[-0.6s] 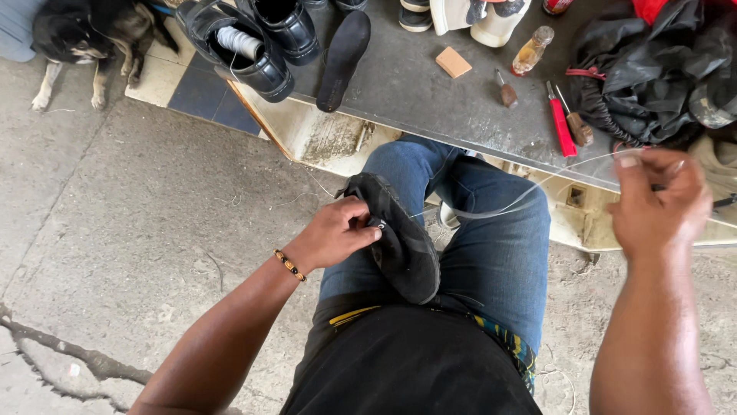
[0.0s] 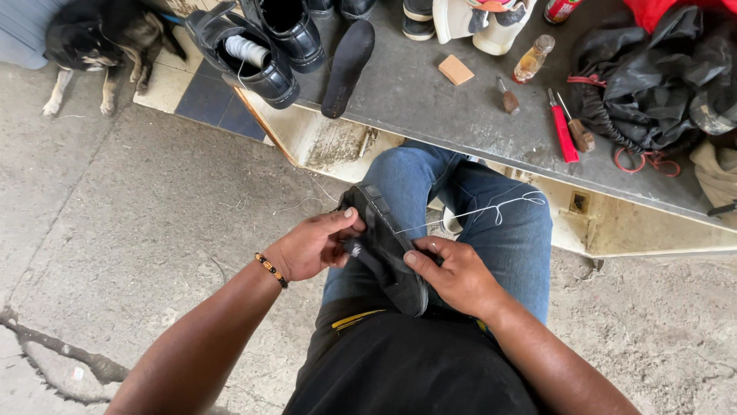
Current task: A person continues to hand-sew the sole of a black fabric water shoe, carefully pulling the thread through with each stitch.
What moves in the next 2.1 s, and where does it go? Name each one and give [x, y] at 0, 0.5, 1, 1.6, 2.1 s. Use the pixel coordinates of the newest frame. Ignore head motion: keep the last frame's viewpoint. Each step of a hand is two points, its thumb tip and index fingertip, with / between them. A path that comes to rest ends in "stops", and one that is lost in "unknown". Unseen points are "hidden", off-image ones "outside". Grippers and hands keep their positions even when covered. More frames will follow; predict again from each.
black fabric water shoe: [386, 248] [397, 230] [396, 236] stops
sewing awl with red and black handle: [430, 255] [437, 270] [433, 274] [443, 275] [446, 274]
left hand: [355, 220]/[361, 235] [389, 246]/[369, 237] [383, 274]/[379, 253] [394, 252]/[395, 242] [395, 261]/[386, 256]
right hand: [411, 257]/[409, 256] [417, 272]/[424, 273] [416, 280]/[428, 288] [430, 283]/[431, 280] [422, 291]/[433, 266]

